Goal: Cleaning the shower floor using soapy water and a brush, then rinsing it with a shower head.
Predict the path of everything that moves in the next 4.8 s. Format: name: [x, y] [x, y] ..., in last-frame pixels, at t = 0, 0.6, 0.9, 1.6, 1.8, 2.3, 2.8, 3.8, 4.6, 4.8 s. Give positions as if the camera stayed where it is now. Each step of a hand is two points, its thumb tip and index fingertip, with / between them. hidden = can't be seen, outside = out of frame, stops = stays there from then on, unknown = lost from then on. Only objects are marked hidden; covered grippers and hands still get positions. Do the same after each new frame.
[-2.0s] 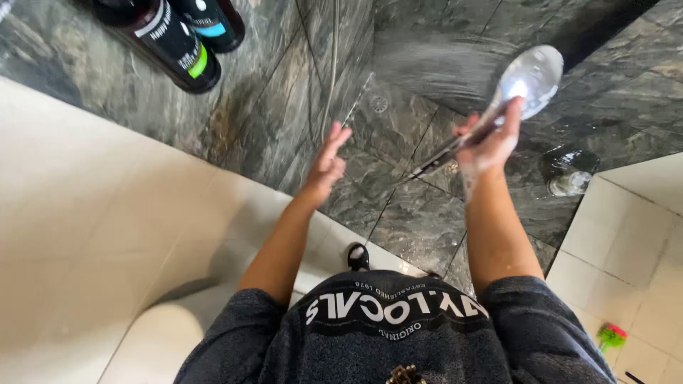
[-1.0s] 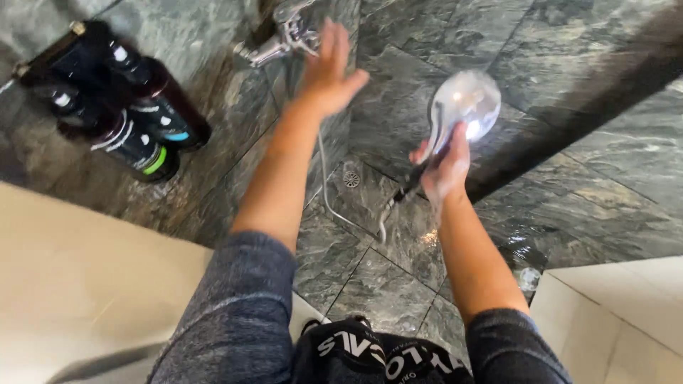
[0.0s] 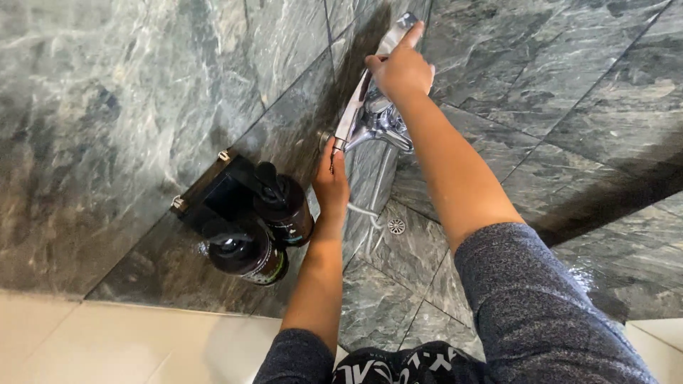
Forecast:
chrome handheld shower head: [371, 73] [355, 106] [355, 106] hidden hidden hidden hidden hidden hidden hidden
left hand: [338, 153]/[332, 139] [346, 172]/[320, 149] [393, 245]/[396, 233] outside outside outside outside outside outside outside
right hand: [371, 61]/[431, 22] [371, 161]/[363, 131] [473, 248]/[468, 223] outside outside outside outside outside outside outside

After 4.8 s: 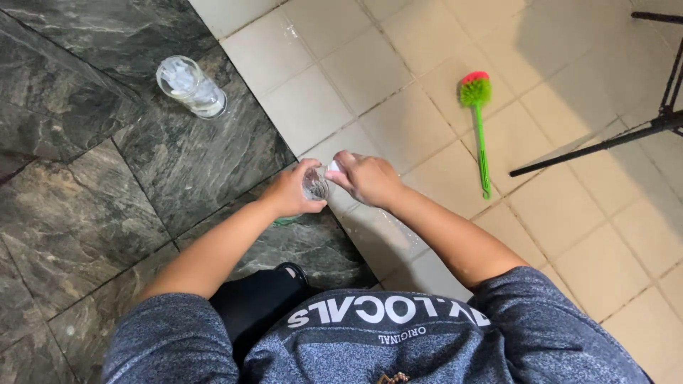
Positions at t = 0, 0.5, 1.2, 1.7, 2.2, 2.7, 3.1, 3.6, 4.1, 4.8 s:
clear plastic bottle of green soap: [306, 190] [308, 190] [287, 161] [276, 151] [270, 146] [265, 138] [262, 137] stops
white bottle cap: [333, 169] [347, 157] [367, 139] [360, 149] [357, 151] stops
left hand: [323, 204]/[317, 162] [320, 210]/[323, 169] [310, 173]/[313, 129] [304, 165]/[315, 126] [301, 167]/[316, 127] [295, 159]/[318, 123] [293, 149]/[319, 123] [295, 142]/[322, 125] [301, 136]/[321, 124] [303, 139]/[322, 127]
right hand: [328, 176]/[339, 163] [351, 189]/[337, 184] [364, 153]/[374, 125] [353, 165]/[362, 133] [352, 165]/[362, 135] [350, 165]/[359, 136] [351, 166]/[361, 139] stops

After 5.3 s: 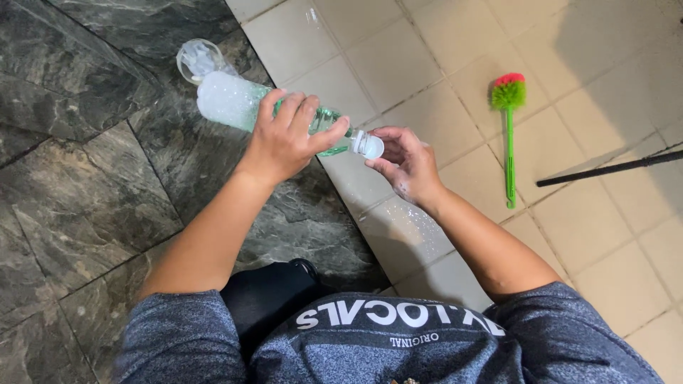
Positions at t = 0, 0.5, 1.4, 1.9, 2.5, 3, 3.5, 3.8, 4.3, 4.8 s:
clear plastic bottle of green soap: [277, 116] [276, 118] [263, 142] [258, 138] [276, 132] [285, 136] [268, 116] [255, 109] [247, 99] [247, 98]
white bottle cap: [372, 147] [372, 149] hidden hidden [411, 66] [370, 126] [358, 127] [350, 130] stops
left hand: [325, 127]/[346, 120] [325, 129]/[345, 122] [277, 155]/[254, 123] [277, 153]/[247, 119] [291, 147]/[275, 116] [299, 152]/[283, 105] [285, 126]/[287, 89] [274, 117]/[287, 86] [269, 103]/[293, 87] [274, 102]/[298, 88]

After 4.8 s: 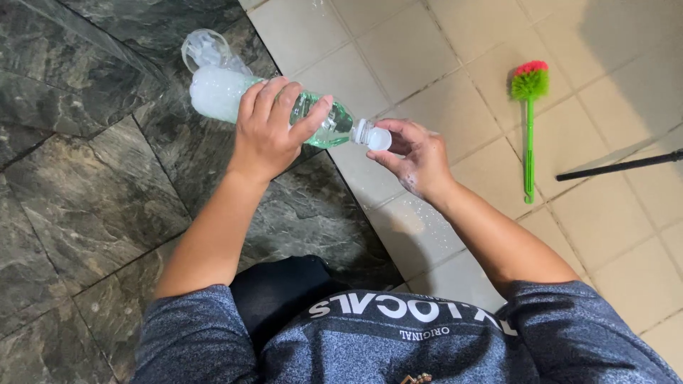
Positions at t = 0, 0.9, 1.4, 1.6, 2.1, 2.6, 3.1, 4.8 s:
clear plastic bottle of green soap: [277, 109] [278, 113] [268, 130] [274, 135] [299, 141] [326, 161] [304, 174] [260, 109]
white bottle cap: [379, 139] [378, 140] [478, 98] [502, 103] [497, 52] [353, 142] [347, 175] hidden
green and pink scrub brush: [529, 124] [529, 124] [529, 124] [529, 124] [529, 124] [529, 124] [529, 124] [459, 1]
left hand: [303, 112]/[330, 98] [302, 119]/[325, 100] [290, 145]/[254, 101] [291, 146]/[263, 107] [314, 158]/[299, 111] [332, 181]/[331, 136] [322, 196]/[335, 157] [266, 100]/[262, 100]
right hand: [371, 155]/[376, 127] [372, 156]/[375, 129] [472, 106]/[484, 84] [492, 115]/[507, 91] [489, 83]/[489, 72] [363, 155]/[356, 137] [339, 177]/[346, 159] [432, 69]/[435, 67]

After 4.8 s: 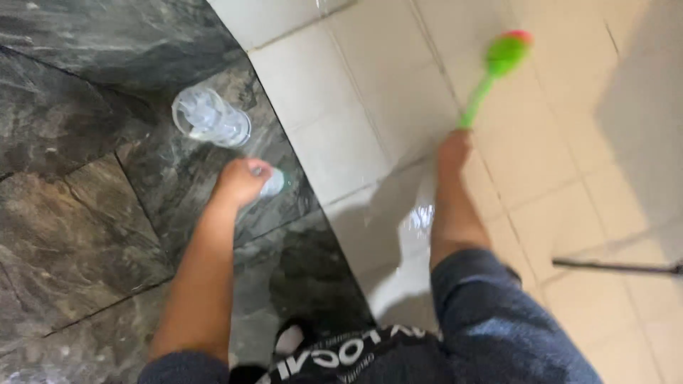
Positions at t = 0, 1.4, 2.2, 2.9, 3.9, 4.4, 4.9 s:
clear plastic bottle of green soap: [267, 180] [282, 170] [280, 177] [289, 172] [280, 174] [283, 170] [279, 168]
green and pink scrub brush: [489, 80] [335, 96] [313, 92] [378, 68] [508, 71] [517, 36] [389, 28]
left hand: [274, 173]/[269, 169] [274, 162]/[262, 166] [269, 162]/[268, 166] [288, 153]/[277, 161] [272, 154]/[265, 154] [276, 154]/[268, 154] [276, 153]/[266, 149]
right hand: [449, 131]/[452, 129] [401, 117]/[391, 100] [379, 116]/[377, 111] [426, 114]/[423, 94] [456, 138]/[470, 128] [481, 76]/[476, 77] [390, 103]/[397, 85]

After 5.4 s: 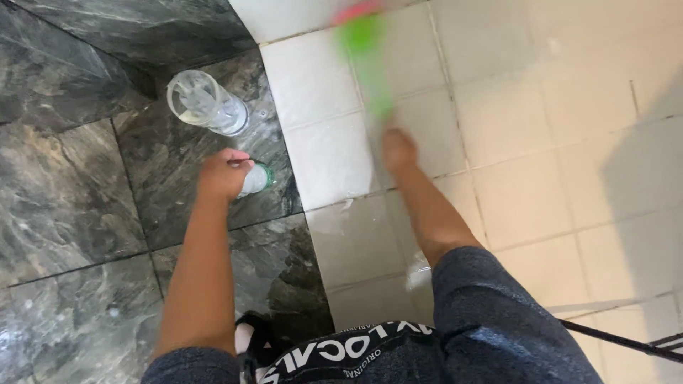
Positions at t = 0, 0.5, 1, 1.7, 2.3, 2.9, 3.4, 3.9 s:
clear plastic bottle of green soap: [252, 177] [252, 178] [253, 176] [246, 177] [230, 189] [236, 187] [241, 183] [244, 184]
green and pink scrub brush: [370, 69] [332, 126] [340, 96] [415, 75] [382, 66] [480, 105] [350, 163] [374, 95]
left hand: [251, 164]/[245, 157] [252, 167]/[246, 161] [253, 162]/[247, 158] [249, 160]/[244, 158] [224, 169]/[223, 166] [227, 162]/[232, 161] [233, 165]/[238, 160] [229, 175]/[232, 169]
right hand: [393, 140]/[394, 120] [403, 153]/[390, 134] [422, 132]/[427, 113] [399, 149]/[411, 129] [382, 138]/[394, 122] [442, 159]/[454, 142] [412, 193]/[402, 171] [431, 140]/[422, 121]

